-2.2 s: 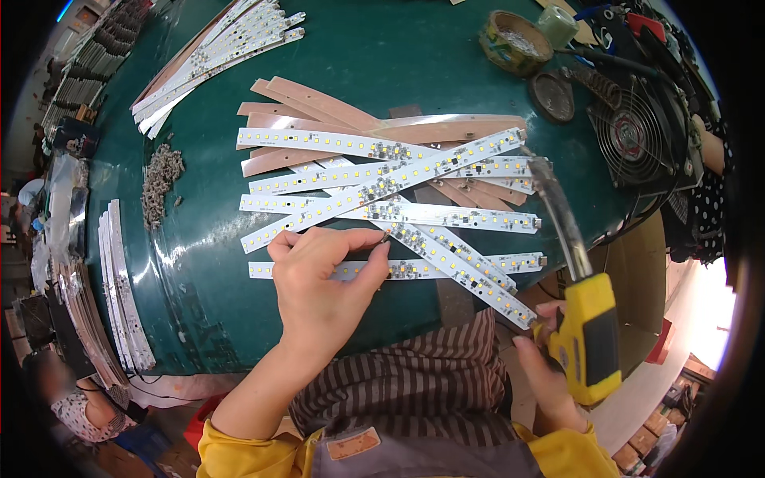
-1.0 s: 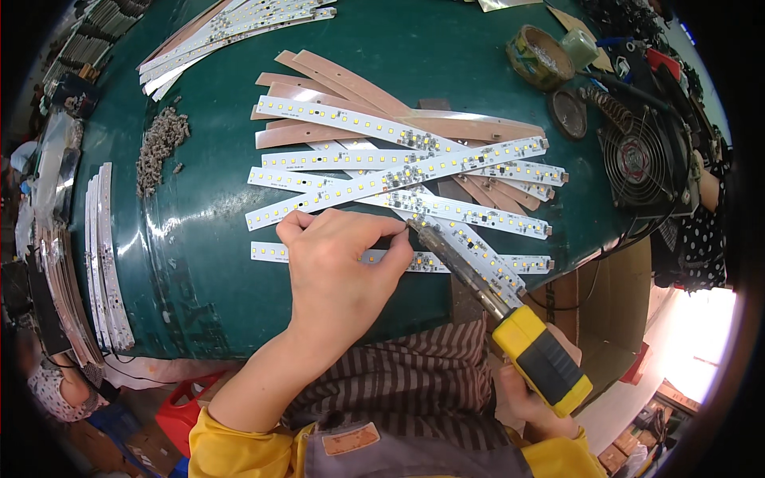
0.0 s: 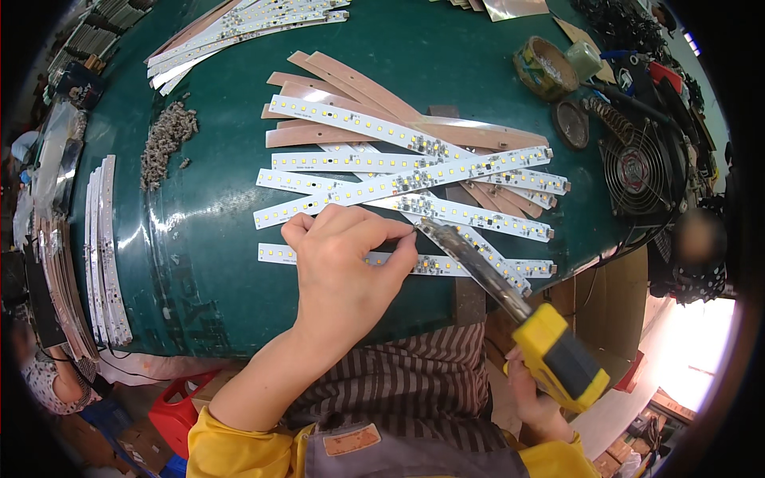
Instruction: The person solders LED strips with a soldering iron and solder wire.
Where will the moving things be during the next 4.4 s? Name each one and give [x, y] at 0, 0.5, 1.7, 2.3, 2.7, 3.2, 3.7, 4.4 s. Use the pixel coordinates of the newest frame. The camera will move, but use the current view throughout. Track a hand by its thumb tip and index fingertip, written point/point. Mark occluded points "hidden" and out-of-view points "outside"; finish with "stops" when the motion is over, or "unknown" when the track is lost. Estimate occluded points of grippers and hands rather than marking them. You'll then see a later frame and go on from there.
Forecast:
yellow soldering gun: [547, 341] [588, 324] [598, 314] [588, 305] [565, 308] [583, 311] [567, 231] [565, 268]
white LED strip: [418, 264] [418, 264] [387, 271] [401, 273] stops
white LED strip: [433, 239] [434, 231] [396, 245] [398, 241] [403, 255] [406, 250] [414, 267] [414, 267]
white LED strip: [412, 203] [412, 203] [412, 203] [412, 203] [412, 203] [412, 203] [412, 203] [421, 222]
small gray electronic component: hidden hidden hidden hidden hidden [225, 172] [395, 220] [397, 230]
left hand: [403, 243]/[399, 237] [401, 246]/[399, 236] [334, 279]/[340, 257] [198, 166]/[193, 159] [223, 168]/[215, 164] [221, 186]/[217, 173] [384, 233]/[389, 217] [386, 244]/[386, 232]
right hand: [497, 378]/[507, 356] [511, 339]/[542, 317] [521, 344]/[563, 307] [535, 331]/[562, 300] [516, 333]/[526, 313] [535, 333]/[560, 307] [549, 258]/[578, 235] [544, 278]/[573, 260]

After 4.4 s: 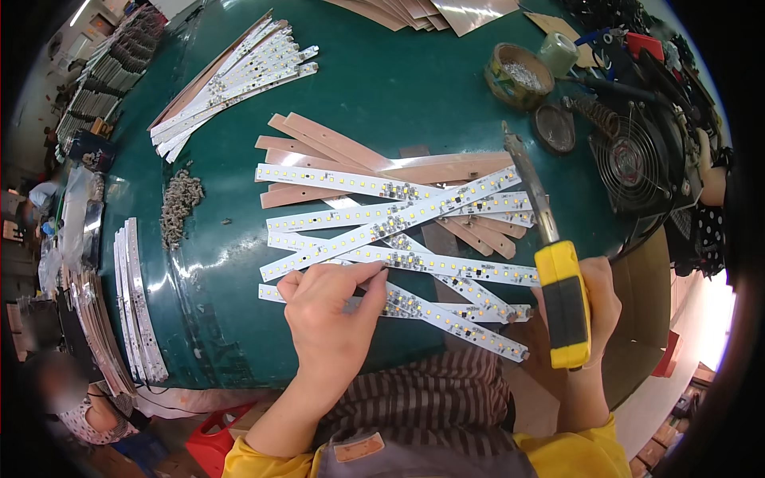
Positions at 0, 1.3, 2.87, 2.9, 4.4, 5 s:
yellow soldering gun: [559, 281] [609, 313] [560, 325] [560, 325] [591, 332] [563, 351]
white LED strip: [404, 259] [406, 264] [404, 254] [404, 254] [407, 274] [397, 287]
left hand: [378, 281]/[375, 271] [386, 284]/[384, 283] [390, 280]/[387, 281] [390, 280]/[387, 281] [220, 235]/[212, 227] [245, 228]/[246, 217]
right hand: [540, 293]/[565, 273] [569, 337]/[578, 309] [533, 364]/[534, 337] [532, 363]/[534, 337] [550, 338]/[554, 325] [521, 357]/[536, 334]

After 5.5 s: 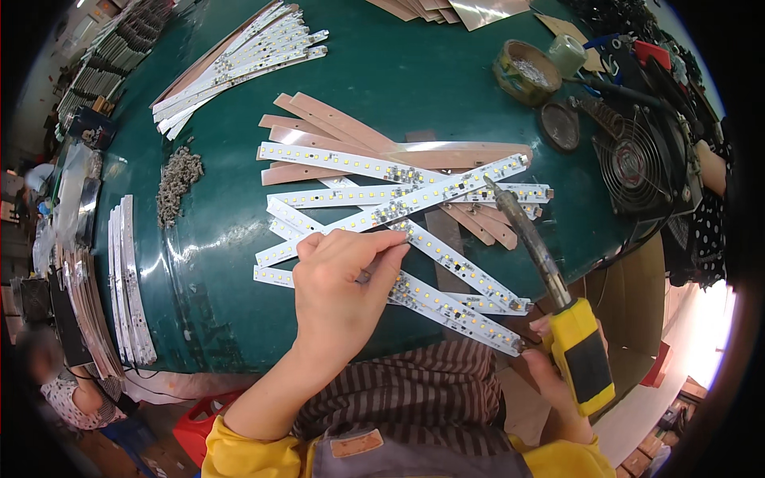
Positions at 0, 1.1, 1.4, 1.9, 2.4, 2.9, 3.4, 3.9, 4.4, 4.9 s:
yellow soldering gun: [577, 338] [547, 305] [542, 310] [580, 305] [550, 296] [545, 297] [582, 292] [575, 275] [591, 293] [571, 321]
white LED strip: [409, 231] [401, 232] [401, 233] [403, 234] [403, 231] [403, 231] [408, 234] [424, 226] [415, 236] [410, 252]
small gray electronic component: [408, 238] [392, 234] [394, 236] [394, 238] [389, 239] [387, 240] [385, 241] [376, 259] stops
left hand: [397, 255]/[396, 241] [378, 253]/[376, 239] [381, 253]/[383, 241] [383, 256]/[382, 244] [384, 254]/[359, 213] [385, 255]/[363, 212] [385, 256]/[365, 213] [395, 251]/[370, 214] [177, 214]/[171, 210] [179, 207]/[174, 207]
right hand: [516, 357]/[551, 323] [513, 324]/[548, 290] [512, 323]/[546, 293] [532, 336]/[558, 293] [523, 349]/[539, 295] [520, 348]/[535, 298] [531, 340]/[554, 291] [535, 318]/[554, 277] [522, 333]/[542, 311] [505, 364]/[524, 334]

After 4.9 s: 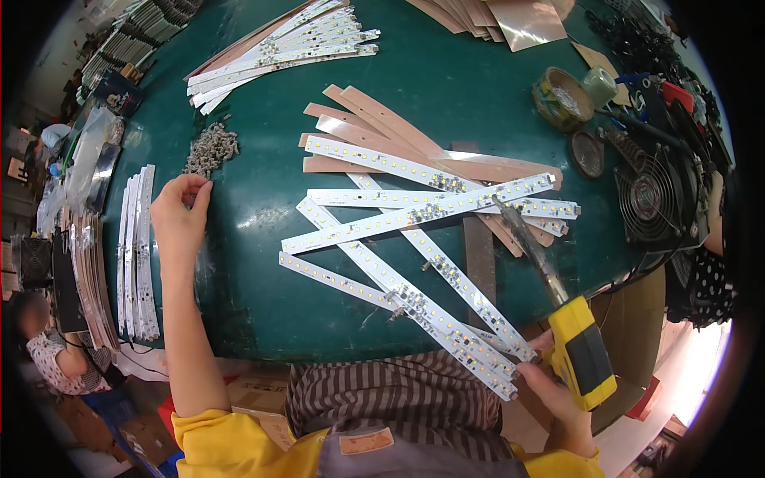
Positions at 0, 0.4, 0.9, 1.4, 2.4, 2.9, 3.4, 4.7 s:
yellow soldering gun: [578, 337] [592, 328] [496, 195] [500, 201] [543, 296] [537, 302] [532, 307] [575, 326]
white LED strip: [435, 257] [437, 257] [445, 265] [444, 290] [414, 275] stops
white LED strip: [424, 213] [424, 213] [428, 214] [429, 220] [453, 256] [452, 255] [458, 253] [449, 246]
small gray electronic component: [208, 180] [285, 207] [442, 254] [442, 257] [444, 261] [442, 258] [450, 254] [442, 252]
left hand: [205, 184]/[199, 183] [275, 214]/[270, 208] [424, 256]/[425, 244] [434, 288]/[450, 269] [428, 272]/[437, 257] [425, 271]/[436, 247] [427, 265]/[442, 253] [429, 264]/[415, 199]
right hand: [514, 373]/[533, 346] [525, 363]/[556, 325] [523, 233]/[524, 183] [531, 225]/[531, 183] [521, 322]/[553, 284] [514, 329]/[550, 289] [516, 329]/[547, 290] [549, 355]/[555, 329]

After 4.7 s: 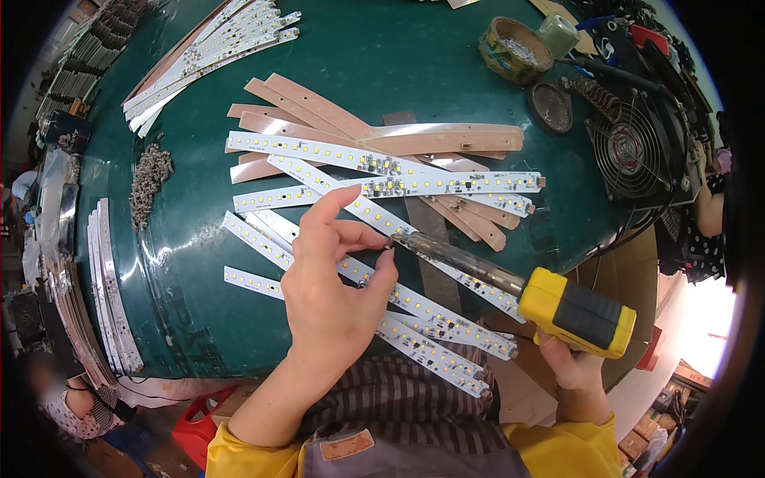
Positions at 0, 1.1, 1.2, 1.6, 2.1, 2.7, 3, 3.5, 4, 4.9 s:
yellow soldering gun: [559, 306] [560, 310] [559, 308] [583, 301] [559, 304] [571, 293] [547, 295] [585, 300] [593, 302] [431, 400]
white LED strip: [385, 325] [385, 325] [385, 325] [385, 325] [385, 325] [385, 325] [385, 325] [345, 298] [316, 317] [283, 327]
white LED strip: [388, 320] [388, 320] [388, 320] [388, 320] [388, 320] [388, 320] [388, 320] [343, 290] [313, 308] [279, 322]
white LED strip: [392, 318] [392, 318] [392, 318] [392, 318] [392, 318] [392, 318] [392, 318] [348, 286] [319, 302] [282, 313]
white LED strip: [361, 275] [361, 275] [361, 275] [361, 275] [361, 275] [361, 275] [361, 275] [361, 275] [344, 315] [285, 314]
white LED strip: [400, 233] [402, 230] [402, 230] [407, 234] [403, 232] [403, 234] [400, 230] [391, 236] [383, 239] [299, 302]
small gray electronic component: [390, 243] [390, 243] [390, 243] [391, 244] [390, 242] [390, 242] [371, 247] [371, 247] [371, 247] hidden
right hand: [533, 340]/[536, 311] [530, 342]/[534, 316] [530, 342]/[536, 314] [545, 333]/[545, 310] [534, 339]/[532, 312] [515, 319]/[551, 280] [507, 322]/[546, 275] [502, 331]/[521, 300] [494, 340]/[541, 295] [364, 423]/[398, 393]

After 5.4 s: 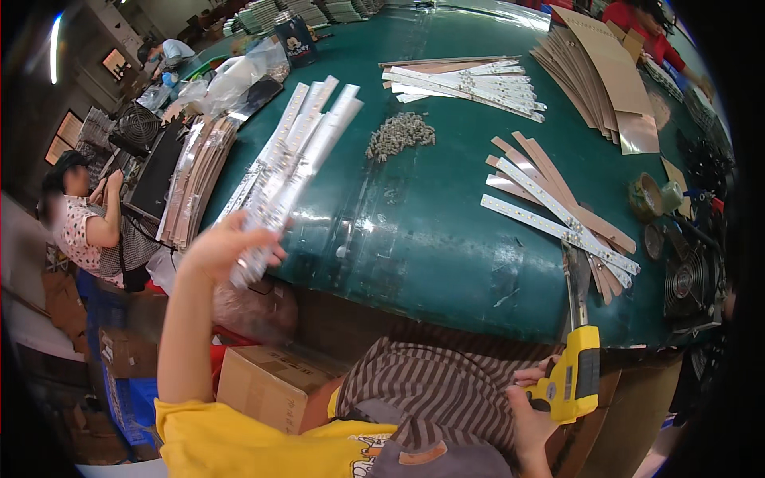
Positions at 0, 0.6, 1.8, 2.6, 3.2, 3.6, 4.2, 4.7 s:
yellow soldering gun: [578, 362] [587, 360] [641, 263] [631, 336] [651, 358] [647, 357] [634, 351] [624, 364]
white LED strip: [294, 174] [282, 187] hidden hidden hidden hidden hidden hidden
white LED strip: [301, 174] [291, 186] hidden hidden hidden hidden hidden hidden
white LED strip: [568, 234] [568, 234] [565, 241] [547, 283] [545, 283] [545, 283] [539, 292] [540, 303]
white LED strip: [570, 222] [570, 222] [566, 237] [553, 276] stops
bunch of copper-backed LED strips: [562, 206] [562, 206] [562, 206] [562, 206] [559, 228] [569, 243] stops
left hand: [277, 239]/[281, 226] [245, 221]/[243, 199] [536, 231]/[559, 224] [528, 276]/[551, 247] [546, 241]/[539, 211] [551, 239]/[570, 228] [552, 254]/[562, 228] [546, 268]/[564, 263]
right hand: [504, 391]/[552, 355] [524, 390]/[565, 357] [623, 286]/[643, 270] [596, 341]/[625, 335] [612, 361]/[636, 349] [607, 360]/[633, 347] [587, 354]/[618, 345] [582, 359]/[603, 356]

